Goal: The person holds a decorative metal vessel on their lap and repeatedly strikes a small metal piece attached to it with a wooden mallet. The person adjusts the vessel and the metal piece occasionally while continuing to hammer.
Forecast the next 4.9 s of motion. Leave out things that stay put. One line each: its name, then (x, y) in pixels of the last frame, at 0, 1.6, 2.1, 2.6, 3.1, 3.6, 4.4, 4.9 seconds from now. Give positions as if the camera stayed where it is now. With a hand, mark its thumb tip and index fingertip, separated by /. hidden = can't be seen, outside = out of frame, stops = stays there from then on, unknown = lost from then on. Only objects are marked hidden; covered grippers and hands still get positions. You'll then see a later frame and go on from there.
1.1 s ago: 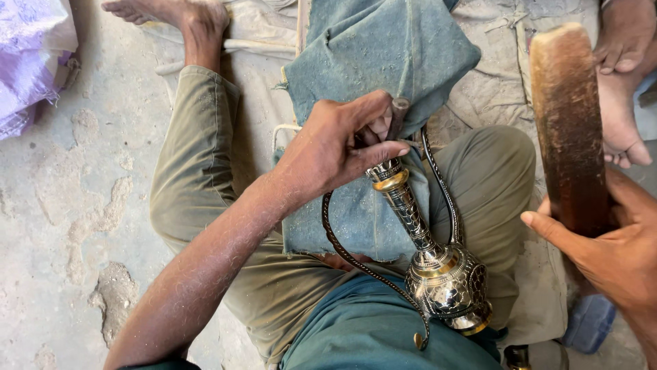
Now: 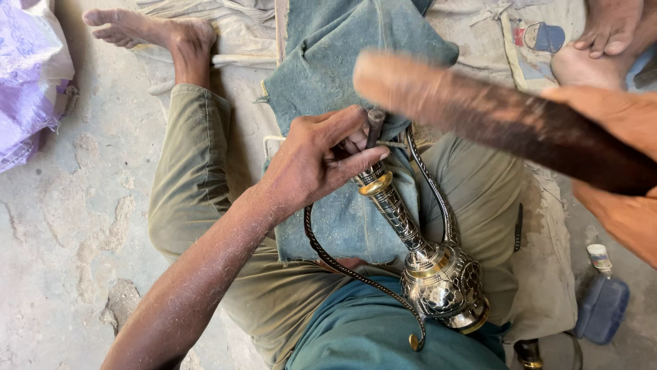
wooden mallet: (513, 121) (516, 140) (522, 139) (528, 137) (538, 137) (544, 75) (635, 132) (531, 161)
small metal punch: (374, 128) (387, 131) (388, 131) (386, 134) (389, 133) (381, 118) (375, 117) (230, 186)
left hand: (384, 154)/(357, 142) (389, 155)/(381, 130) (390, 156)/(387, 127) (389, 158)/(391, 124) (392, 153)/(380, 132) (388, 151)/(384, 107) (385, 151)/(354, 142) (270, 196)/(270, 196)
right hand: (571, 168)/(567, 142) (598, 167)/(583, 151) (582, 190)/(572, 144) (583, 194)/(578, 160) (582, 185)/(579, 145) (578, 158)/(572, 124) (588, 128)/(573, 97) (507, 202)/(516, 183)

